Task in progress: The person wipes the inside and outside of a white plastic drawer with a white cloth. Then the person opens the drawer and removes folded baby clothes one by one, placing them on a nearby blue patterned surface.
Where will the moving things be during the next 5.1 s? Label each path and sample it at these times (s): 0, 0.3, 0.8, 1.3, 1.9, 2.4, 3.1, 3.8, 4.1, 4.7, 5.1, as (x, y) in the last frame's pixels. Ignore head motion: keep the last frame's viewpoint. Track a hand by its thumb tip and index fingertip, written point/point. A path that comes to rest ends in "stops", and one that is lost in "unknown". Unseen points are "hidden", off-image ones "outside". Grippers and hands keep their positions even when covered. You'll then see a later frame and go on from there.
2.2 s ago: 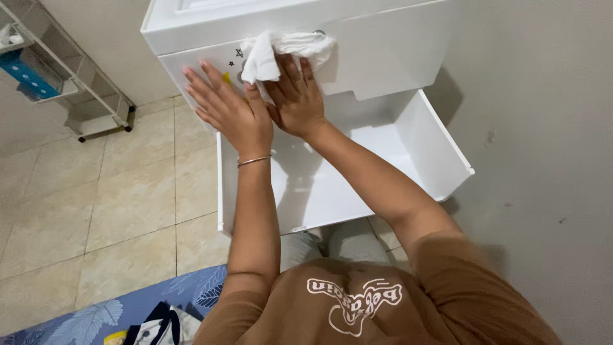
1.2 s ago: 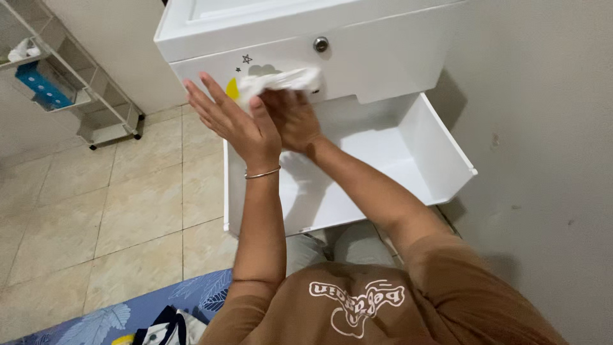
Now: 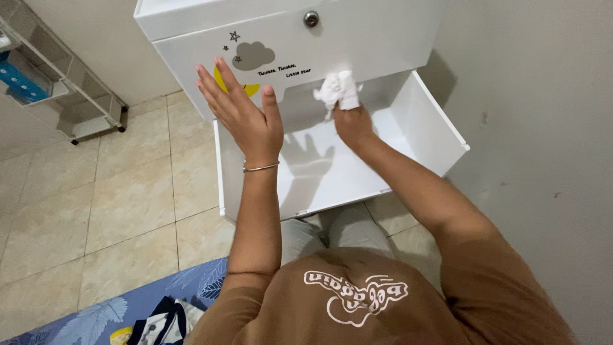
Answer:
white cloth: (339, 92) (373, 117) (356, 104) (288, 141) (317, 211) (374, 130) (344, 203) (411, 189) (414, 184) (400, 156) (384, 133)
white plastic drawer: (337, 155) (337, 155) (337, 155) (337, 155) (337, 155) (337, 155) (337, 155) (336, 162) (338, 161) (330, 146) (323, 133)
left hand: (267, 86)/(219, 60) (287, 105)/(244, 76) (301, 129)/(266, 97) (301, 144)/(267, 110) (287, 141)/(252, 110) (288, 143)/(253, 113) (290, 151)/(260, 121) (304, 227)/(293, 208) (303, 221)/(289, 217) (298, 187)/(285, 181) (292, 166)/(281, 162)
right hand: (336, 109)/(333, 94) (350, 144)/(362, 124) (332, 118)/(356, 102) (261, 172)/(257, 154) (292, 205)/(290, 204) (372, 143)/(373, 143) (356, 218)/(341, 206) (394, 208)/(389, 194) (398, 199)/(392, 190) (386, 171)/(378, 161) (372, 150)/(367, 140)

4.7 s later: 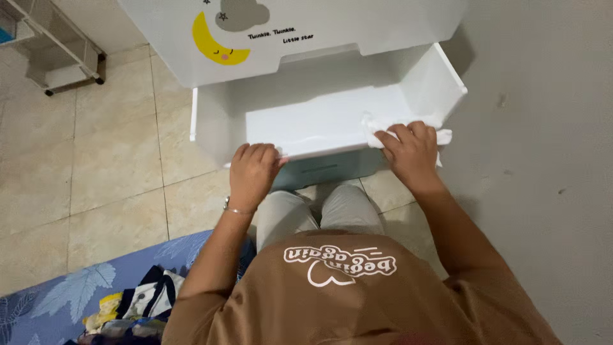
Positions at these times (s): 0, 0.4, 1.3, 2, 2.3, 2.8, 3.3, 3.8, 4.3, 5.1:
white cloth: (402, 128) (387, 101) (380, 74) (315, 119) (274, 126) (288, 122) (376, 109) (329, 116) (283, 122) hidden
white plastic drawer: (326, 113) (318, 97) (313, 86) (315, 81) (308, 91) stops
left hand: (288, 159)/(273, 151) (282, 134)/(269, 130) (279, 111)/(266, 102) (268, 119)/(258, 105) (265, 121)/(254, 107) (269, 121)/(260, 108) (274, 124)/(263, 108) (276, 128)/(262, 106) (274, 131)/(260, 109) (285, 135)/(272, 116)
right hand: (386, 145)/(378, 134) (372, 120)/(367, 109) (378, 96)/(377, 83) (299, 132)/(307, 117) (243, 143)/(244, 127) (280, 138)/(272, 129) (374, 122)/(370, 108) (322, 130)/(317, 120) (261, 143)/(255, 132) unknown

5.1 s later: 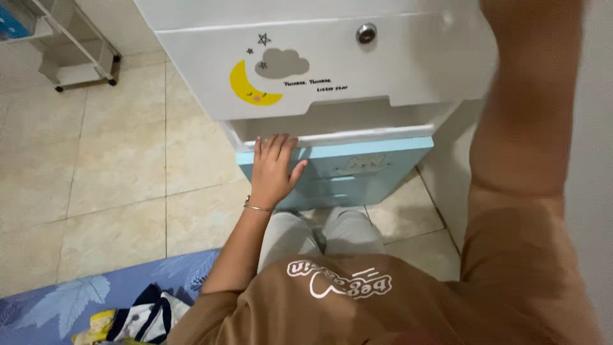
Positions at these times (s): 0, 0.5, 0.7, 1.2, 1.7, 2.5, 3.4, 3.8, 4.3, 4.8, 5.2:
drawer with light blue front: (335, 159) (335, 159) (335, 159) (331, 161) (333, 165) (336, 193) (341, 219) (341, 216) (342, 229) (346, 245) (347, 247)
left hand: (305, 161)/(293, 139) (312, 182)/(306, 160) (313, 198)/(310, 173) (316, 198)/(311, 168) (319, 195)/(310, 165) (327, 233)/(315, 203) (318, 229)/(314, 198) (314, 225)/(311, 202) (314, 246)/(314, 224) (317, 264)/(317, 239) (316, 266)/(315, 242)

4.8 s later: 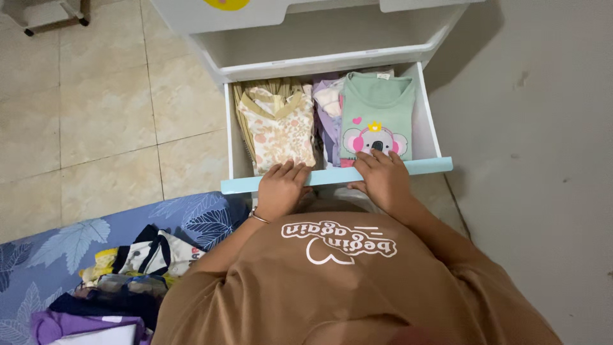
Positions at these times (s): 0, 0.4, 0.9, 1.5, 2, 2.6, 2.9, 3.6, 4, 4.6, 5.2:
folded floral and tan baby clothes: (277, 127) (277, 127) (277, 127) (277, 127) (277, 127) (277, 127) (277, 127) (276, 118) (278, 133) (275, 131) (284, 151)
left hand: (308, 191)/(307, 167) (307, 193)/(306, 170) (307, 184)/(303, 160) (293, 155)/(290, 151) (286, 154)/(282, 142) (261, 148)/(266, 138) (268, 151)/(271, 142) (284, 141)/(273, 120) (272, 151)/(261, 133) (246, 147)/(279, 140) (252, 140)/(287, 123)
right hand: (351, 189)/(358, 165) (350, 189)/(357, 166) (356, 174)/(352, 149) (365, 168)/(353, 156) (350, 159)/(348, 143) (284, 173)/(275, 129) (300, 183)/(281, 146) (289, 171)/(273, 134) (296, 166)/(275, 140) (295, 138)/(280, 128) (278, 167)/(278, 122)

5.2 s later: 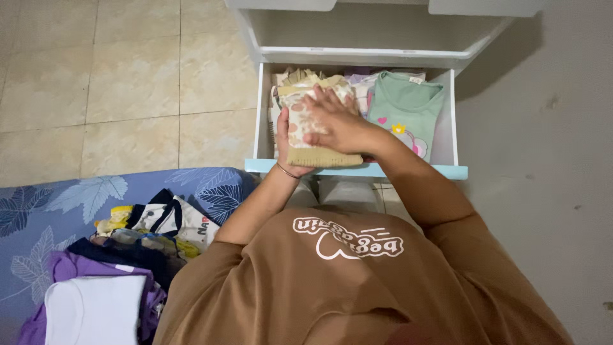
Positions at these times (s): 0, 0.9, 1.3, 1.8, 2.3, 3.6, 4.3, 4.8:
folded floral and tan baby clothes: (318, 120) (280, 127) (177, 192) (58, 320) (93, 306) (87, 310) stops
folded baby clothes with green koala shirt: (404, 115) (404, 115) (404, 115) (404, 115) (404, 115) (404, 115) (389, 110) (388, 115)
left hand: (284, 107)/(320, 95) (236, 124)/(266, 110) (117, 219)/(132, 186) outside/(18, 329) outside/(45, 344) (253, 137)/(231, 111) (364, 135)/(348, 133) (369, 125)/(369, 129)
right hand: (307, 137)/(311, 93) (297, 101)/(279, 96) (191, 159)/(168, 159) (58, 287)/(39, 301) (75, 288)/(71, 267) (265, 119)/(270, 90) (377, 143)/(405, 107) (396, 120)/(418, 99)

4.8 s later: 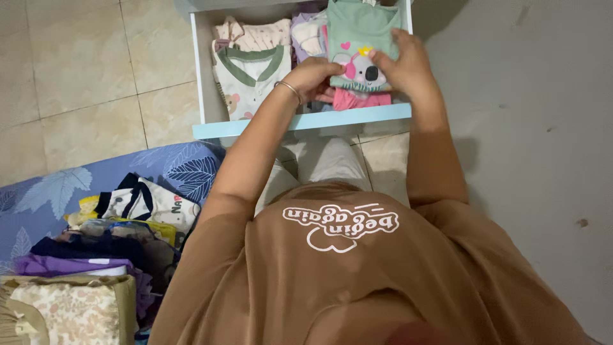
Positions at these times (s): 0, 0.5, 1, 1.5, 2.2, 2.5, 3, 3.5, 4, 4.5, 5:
folded baby clothes with green koala shirt: (363, 53) (372, 42) (358, 28) (367, 41) (299, 61) (224, 111) (102, 263) outside outside outside outside
left hand: (343, 68)/(343, 73) (349, 42)/(353, 49) (325, 23)/(371, 25) (329, 19)/(367, 12) (235, 49)/(268, 31) (147, 127)/(171, 101) (32, 333)/(42, 293) outside outside outside outside
right hand: (372, 58)/(395, 30) (357, 96)/(366, 38) (356, 62)/(356, 29) (449, 27)/(408, 19) (359, 26)/(329, 21) (268, 61)/(237, 64) (121, 199)/(90, 222) outside outside outside outside

